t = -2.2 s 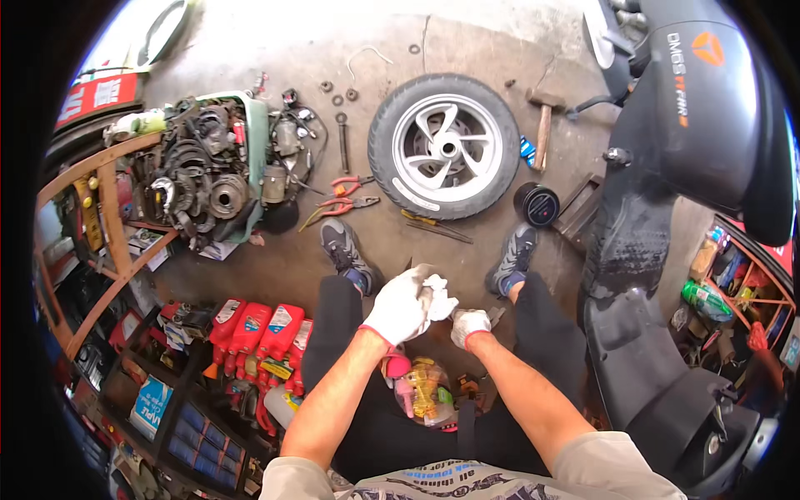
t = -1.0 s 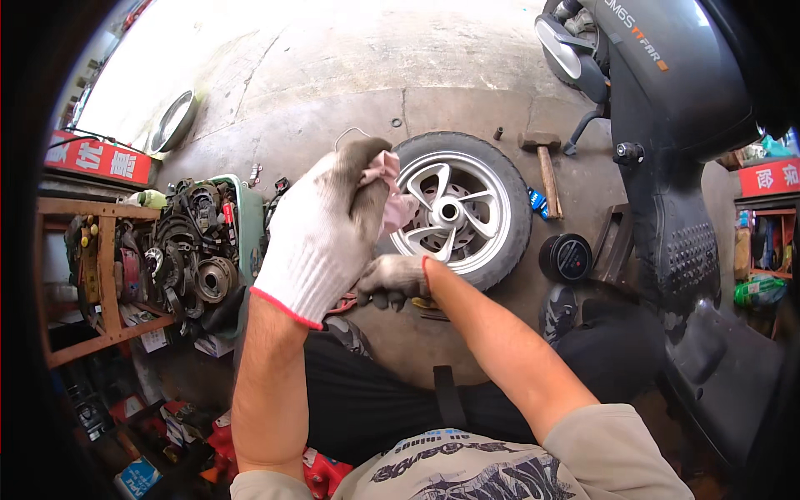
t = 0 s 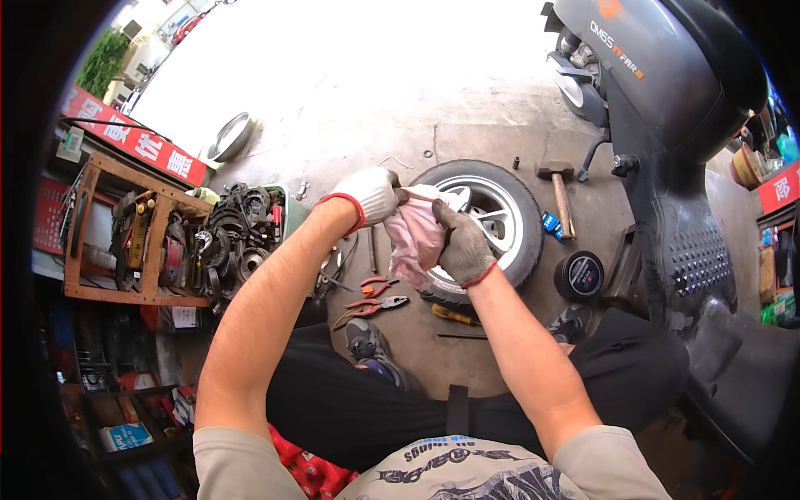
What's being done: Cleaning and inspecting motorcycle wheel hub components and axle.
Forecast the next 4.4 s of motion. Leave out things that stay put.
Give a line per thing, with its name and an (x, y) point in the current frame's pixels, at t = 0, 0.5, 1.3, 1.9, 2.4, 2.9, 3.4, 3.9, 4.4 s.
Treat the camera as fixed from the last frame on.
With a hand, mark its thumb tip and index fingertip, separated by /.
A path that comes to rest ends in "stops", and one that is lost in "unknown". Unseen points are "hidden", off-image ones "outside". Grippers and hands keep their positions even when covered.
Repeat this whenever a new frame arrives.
pale pink rag: (416, 235) (511, 267) (502, 257) (475, 233) (510, 245) (504, 264) (476, 254) (506, 247) (485, 232)
left hand: (405, 197)/(393, 194) (429, 204)/(405, 185) (427, 227)/(404, 204) stops
right hand: (432, 209)/(418, 201) (521, 240)/(523, 232) (484, 235)/(490, 236) (483, 233)/(491, 229) (509, 219)/(506, 210) (482, 234)/(491, 232) (475, 233)/(468, 234) (494, 231)/(501, 222) (490, 235)/(485, 229)

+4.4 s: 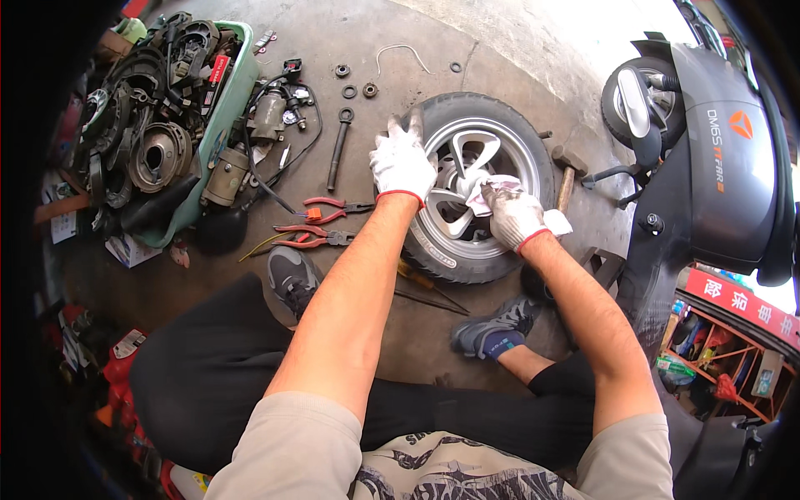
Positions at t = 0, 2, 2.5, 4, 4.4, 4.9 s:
motorcycle wheel with tire: (475, 187) (518, 179) (524, 119) (464, 83) (474, 70) (475, 72)
pale pink rag: (490, 194) (524, 238) (547, 253) (615, 94) (469, 221) (456, 138)
left hand: (429, 157)/(413, 112) (529, 115)/(484, 103) (655, 216)/(598, 72) outside outside outside
right hand: (497, 203)/(489, 189) (534, 189)/(527, 182) (538, 165)/(524, 160) (625, 88)/(623, 67) (493, 196)/(484, 166) (434, 145)/(452, 111)

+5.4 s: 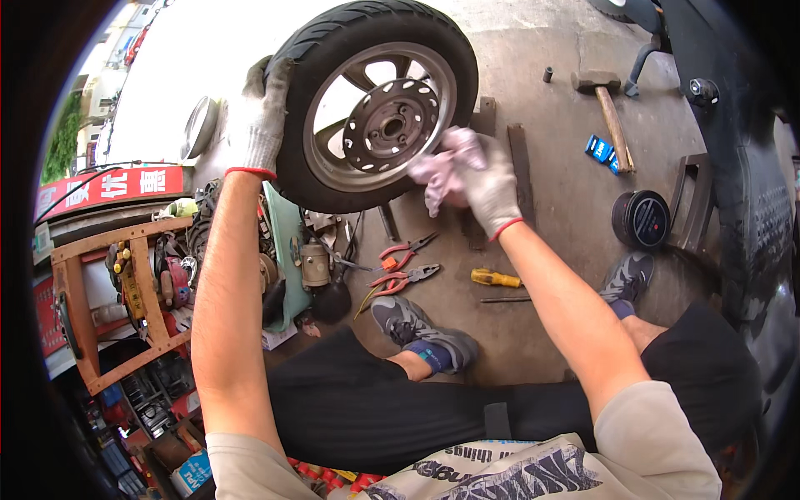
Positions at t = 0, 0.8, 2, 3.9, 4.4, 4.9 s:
pale pink rag: (445, 169) (419, 127) (423, 122) (424, 123) (361, 162) (407, 133)
left hand: (285, 60)/(270, 63) (292, 59)/(270, 57) (312, 47)/(286, 43) (305, 63)/(274, 58) (304, 57)/(279, 61) (303, 60)/(272, 59)
right hand: (454, 162)/(462, 137) (414, 164)/(410, 150) (417, 148)/(419, 140) (410, 145)/(413, 138) (394, 128)/(381, 126) (411, 146)/(410, 133)

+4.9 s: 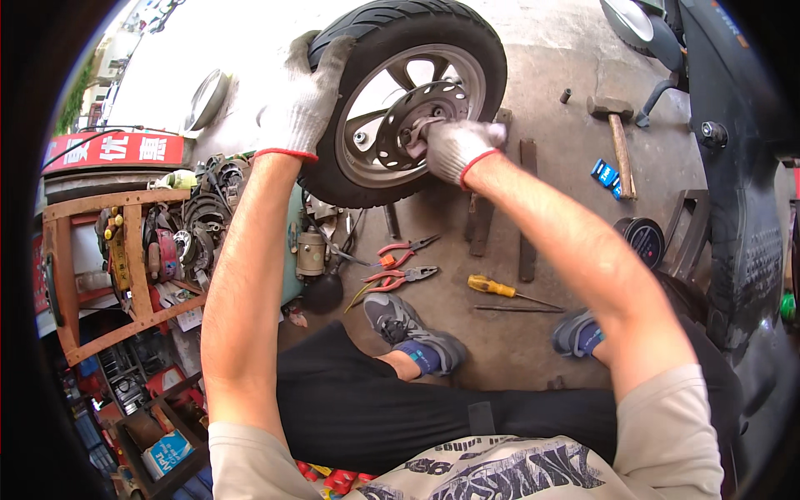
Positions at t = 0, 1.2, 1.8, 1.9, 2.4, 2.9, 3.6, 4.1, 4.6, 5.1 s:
motorcycle wheel with tire: (402, 105) (393, 103) (403, 103) (396, 104) (401, 99) (399, 104) (394, 105) (396, 102) (383, 101) (389, 106)
pale pink rag: (428, 132) (422, 172) (445, 141) (445, 181) (432, 186) (416, 167) (446, 118) (449, 119) (457, 170) (425, 156)
left hand: (342, 42)/(306, 36) (346, 31)/(303, 40) (363, 28)/(327, 30) (367, 27)/(330, 30) (361, 29)/(329, 29) (358, 34)/(313, 28) (330, 40)/(295, 41) (342, 37)/(301, 36) (287, 47)/(284, 50) (268, 68)/(276, 59)
right hand: (430, 146)/(429, 133) (458, 140)/(446, 132) (451, 141)/(443, 125) (458, 141)/(448, 127) (467, 154)/(454, 153) (448, 138)/(431, 133) (431, 148)/(429, 136) (432, 145)/(424, 133) (460, 169)/(451, 159) (414, 183)/(416, 163)

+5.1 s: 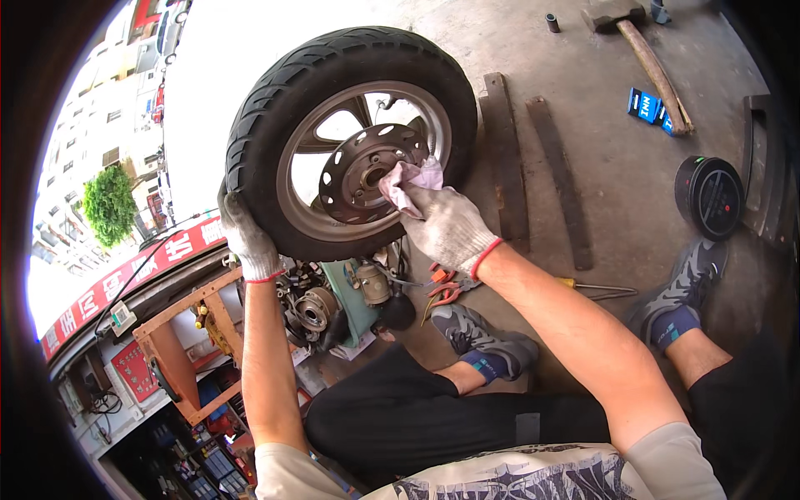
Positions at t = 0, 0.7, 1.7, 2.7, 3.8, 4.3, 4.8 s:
motorcycle wheel with tire: (356, 147) (348, 146) (348, 161) (352, 168) (528, 166) (513, 183) (513, 183)
pale pink rag: (411, 184) (361, 199) (422, 134) (441, 124) (591, 139) (568, 148) (490, 162)
left hand: (223, 197)/(234, 171) (234, 163)/(236, 162) (243, 139)/(241, 162) (259, 184)/(217, 183) (433, 146)/(413, 147) (465, 130)/(468, 104) (435, 133)/(447, 129)
right hand: (411, 217)/(404, 195) (409, 160)/(393, 152) (425, 168)/(415, 147) (415, 137)/(410, 132) (576, 147)/(580, 129) (561, 108)/(551, 100) (601, 284)/(603, 269)

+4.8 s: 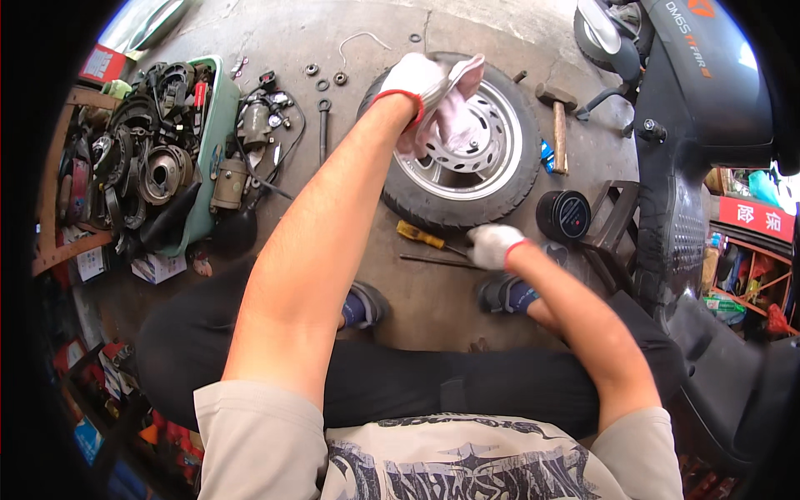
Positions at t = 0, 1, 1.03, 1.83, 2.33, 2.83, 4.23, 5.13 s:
pale pink rag: (452, 110) (501, 183) (500, 182) (449, 197) (446, 196) (453, 193) (431, 196) (426, 103)
yellow-handled screwdriver: (439, 242) (570, 132) (573, 134) (521, 182) (509, 175) (508, 98) (485, 101) (576, 147)
left hand: (445, 66)/(435, 73) (499, 149)/(500, 156) (497, 148)/(498, 155) (448, 158)/(441, 166) (446, 158)/(440, 166) (447, 156)/(443, 166) (436, 159)/(427, 167) (425, 81)/(407, 75)
right hand: (472, 246)/(470, 238) (531, 131)/(527, 136) (533, 134)/(529, 139) (479, 147)/(479, 138) (474, 144)/(469, 139) (470, 124)/(477, 124) (469, 123)/(466, 119) (525, 176)/(527, 182)

